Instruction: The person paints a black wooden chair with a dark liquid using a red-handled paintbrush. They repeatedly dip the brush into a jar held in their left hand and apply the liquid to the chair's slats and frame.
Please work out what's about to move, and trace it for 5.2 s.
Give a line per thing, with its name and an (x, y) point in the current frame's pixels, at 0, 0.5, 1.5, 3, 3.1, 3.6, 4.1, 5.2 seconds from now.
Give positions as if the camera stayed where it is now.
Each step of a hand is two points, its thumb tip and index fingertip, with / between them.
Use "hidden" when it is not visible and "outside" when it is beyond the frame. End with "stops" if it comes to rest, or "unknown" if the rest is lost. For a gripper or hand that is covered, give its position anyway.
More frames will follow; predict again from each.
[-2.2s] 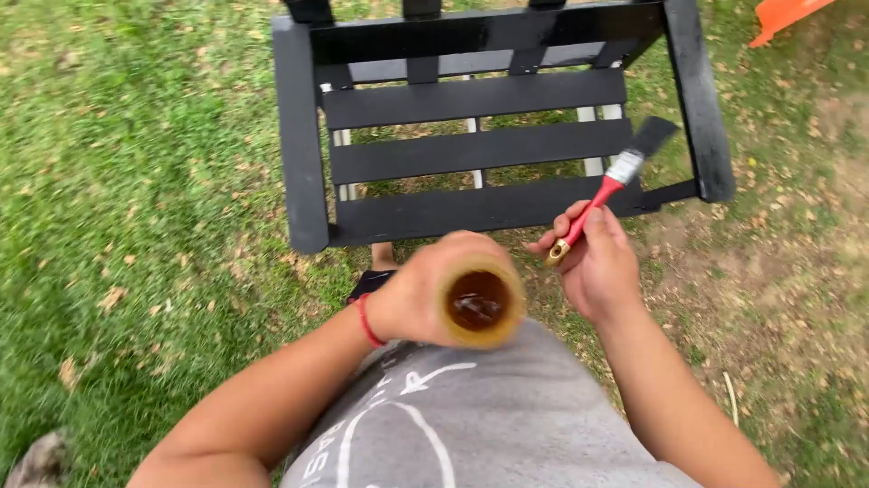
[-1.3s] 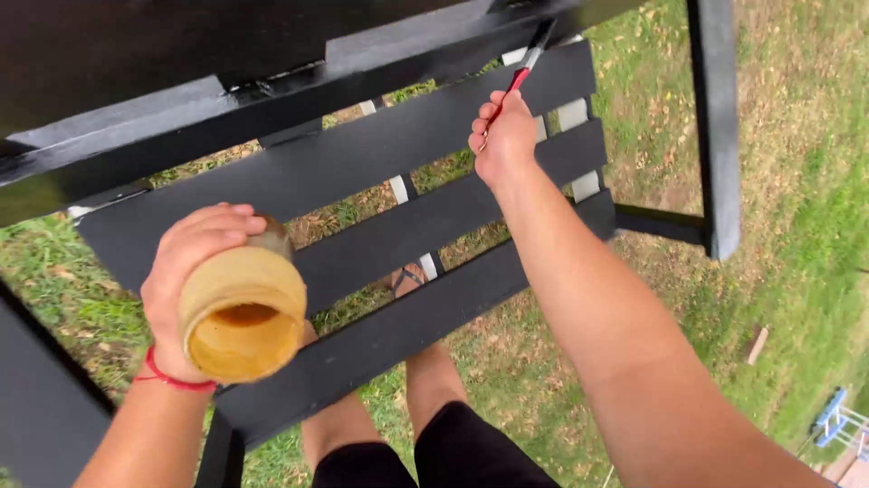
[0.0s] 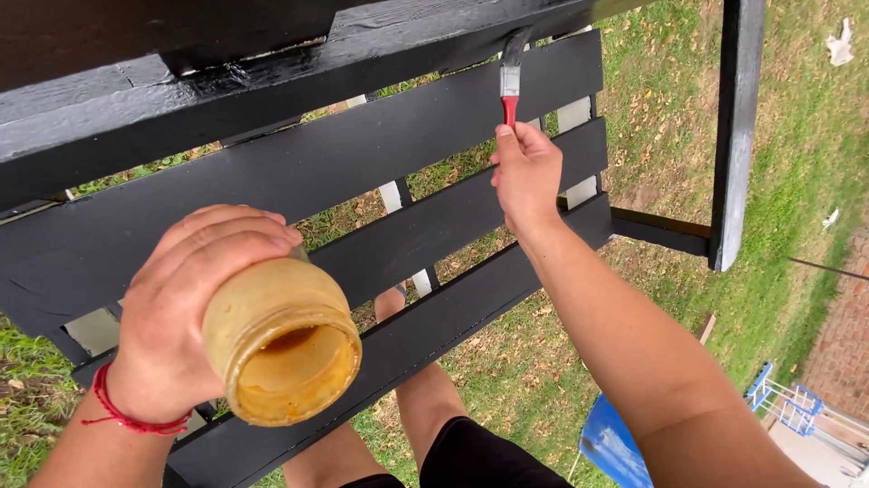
glass jar of amber varnish: (281, 335) (273, 332) (272, 332) (288, 284) (290, 288) (293, 291) (302, 299) (309, 291)
red-handled paintbrush: (511, 108) (498, 118) (494, 79) (611, 412) (553, 410) (451, 392) (428, 395) (472, 367)
left hand: (308, 336)/(285, 251) (303, 330)/(279, 248) (299, 338)/(278, 248) (282, 250)/(245, 210) (280, 251)/(252, 213) (277, 251)/(258, 216) (281, 259)/(273, 221) (300, 252)/(278, 218)
right hand: (502, 126)/(491, 138) (497, 145)/(490, 158) (510, 88)/(507, 117) outside (642, 448)/(604, 476) (440, 470)/(448, 375) (394, 456)/(418, 376) (452, 417)/(474, 346)

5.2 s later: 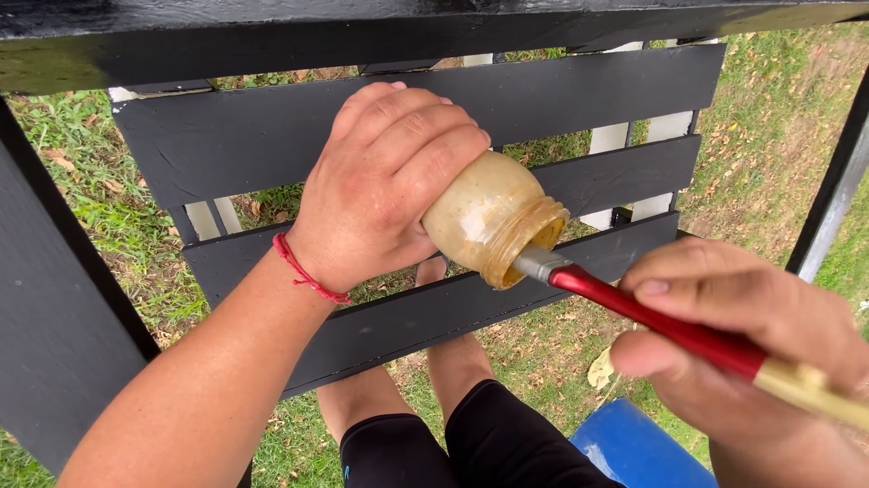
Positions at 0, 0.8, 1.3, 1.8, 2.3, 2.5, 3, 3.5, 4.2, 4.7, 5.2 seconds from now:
glass jar of amber varnish: (489, 216) (482, 194) (444, 210) (442, 224) (435, 231) (432, 239) (427, 236) (425, 244) (427, 245) (436, 241) (437, 242)
red-handled paintbrush: (645, 314) (665, 227) (676, 126) (738, 91) (682, 81) (733, 114) (764, 108) (775, 77) (705, 107) (632, 125) (629, 130)
left hand: (490, 177)/(485, 141) (503, 236)/(470, 127) (459, 209)/(443, 138) (458, 223)/(443, 149) (450, 226)/(436, 154) (448, 238)/(432, 159) (435, 202)/(423, 159) (439, 222)/(425, 164) (448, 241)/(431, 163) (457, 245)/(437, 160) (457, 241)/(439, 162)
right hand: (610, 355)/(653, 296) (688, 198)/(672, 206) (698, 133)/(683, 137) (746, 116)/(741, 99) (686, 103)/(688, 83) (733, 131)/(742, 119) (767, 127)/(770, 114) (784, 93)/(784, 70) (714, 124)/(714, 112) (631, 149)/(640, 121) (630, 163)/(626, 160)

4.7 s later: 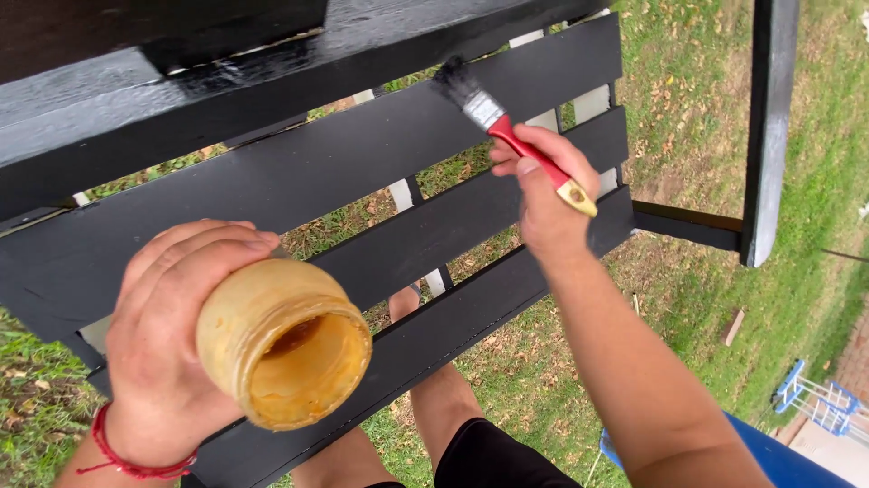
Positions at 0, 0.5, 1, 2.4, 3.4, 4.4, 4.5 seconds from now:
red-handled paintbrush: (511, 136) (503, 144) (497, 154) (531, 82) (577, 52) (485, 150) (449, 199)
right hand: (518, 159)/(516, 130) (518, 175)/(507, 177) (506, 180)/(493, 179) (552, 102)/(534, 70) (604, 60)/(585, 38) (480, 210)/(481, 172) (484, 253)/(438, 221)

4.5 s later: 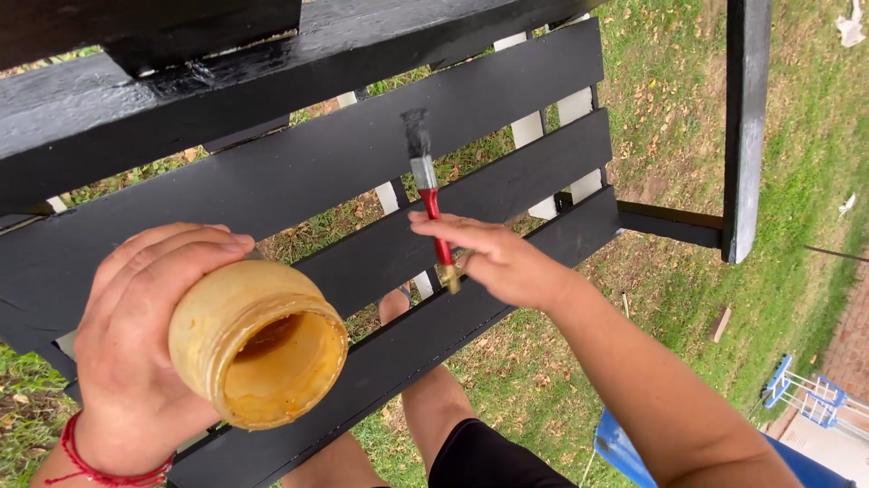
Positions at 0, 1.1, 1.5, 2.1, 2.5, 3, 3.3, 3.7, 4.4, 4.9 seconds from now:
glass jar of amber varnish: (258, 342) (273, 344) (275, 337) (277, 328) (277, 334) (281, 333) (282, 327) (285, 332) (284, 336) (280, 327)
red-handled paintbrush: (430, 201) (428, 112) (440, 132) (505, 133) (437, 101) (441, 101) (451, 155) (482, 93) (504, 68) (495, 103)
left hand: (292, 335)/(237, 255) (293, 328)/(246, 254) (310, 333)/(249, 255) (304, 327)/(247, 249) (307, 321)/(247, 248) stops
right hand: (467, 253)/(420, 222) (432, 123)/(413, 125) (455, 139)/(455, 158) (508, 143)/(502, 162) (437, 112)/(417, 111) (441, 113)/(423, 116) (461, 155)/(430, 166) (485, 98)/(499, 124) (509, 82)/(529, 104) (487, 105)/(478, 109)

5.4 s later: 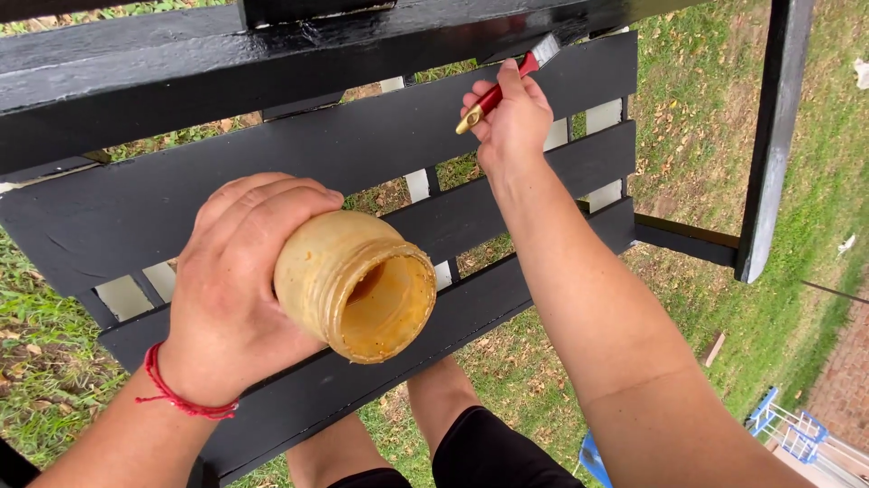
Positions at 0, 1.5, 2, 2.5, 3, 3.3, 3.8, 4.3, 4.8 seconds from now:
glass jar of amber varnish: (353, 285) (334, 296) (338, 297) (334, 303) (323, 298) (326, 296) (326, 295) (325, 300) (318, 305)
red-handled paintbrush: (517, 72) (576, 93) (559, 80) (545, 91) (544, 92) (520, 93) (510, 101) (537, 91) (449, 131)
left hand: (376, 281)/(336, 207) (361, 287)/(314, 212) (367, 289)/(320, 214) (360, 289)/(318, 214) (360, 292)/(307, 209) (359, 295)/(305, 209) (360, 296)/(309, 209) (363, 296)/(308, 211) (350, 303)/(303, 216)
right hand: (509, 63)/(500, 75) (573, 103)/(566, 129) (556, 91)/(562, 127) (540, 106)/(527, 103) (540, 104)/(521, 109) (514, 103)/(501, 101) (504, 116)/(489, 114) (538, 93)/(519, 99) (454, 147)/(435, 150)

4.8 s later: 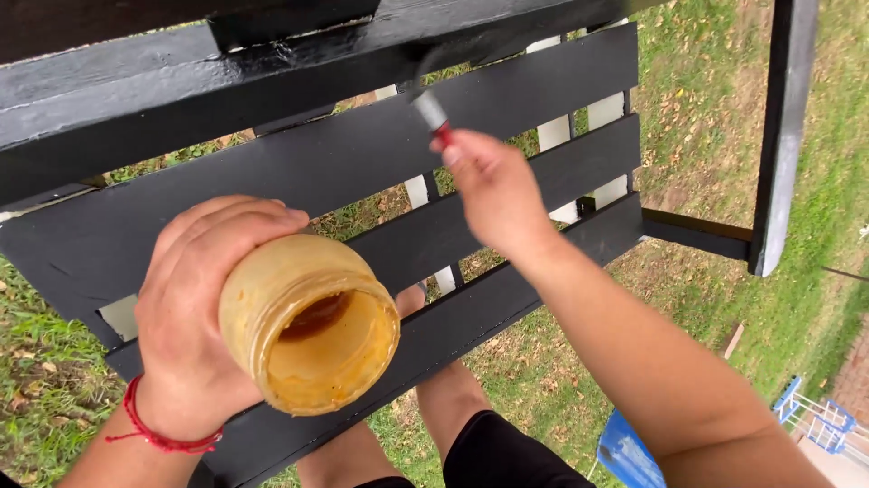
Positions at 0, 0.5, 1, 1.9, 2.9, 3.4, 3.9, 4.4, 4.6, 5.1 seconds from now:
glass jar of amber varnish: (308, 321) (313, 313) (311, 318) (285, 330) hidden hidden hidden (453, 361) (457, 350) (471, 328)
red-handled paintbrush: (443, 134) (636, 92) (586, 68) (640, 46) (477, 131) (639, 68) (525, 82) (503, 73) (528, 67) hidden
left hand: (341, 318)/(290, 232) (343, 304)/(289, 226) (350, 308)/(288, 228) (286, 283)/(276, 233) unknown
right hand: (449, 150)/(430, 154) (627, 118)/(612, 101) (587, 94)/(564, 86) (641, 62)/(619, 80) (495, 134)/(504, 150) (637, 74)/(613, 79) (521, 88)/(509, 106) (504, 89)/(504, 112) (529, 75)/(524, 97) (548, 76)/(544, 91)

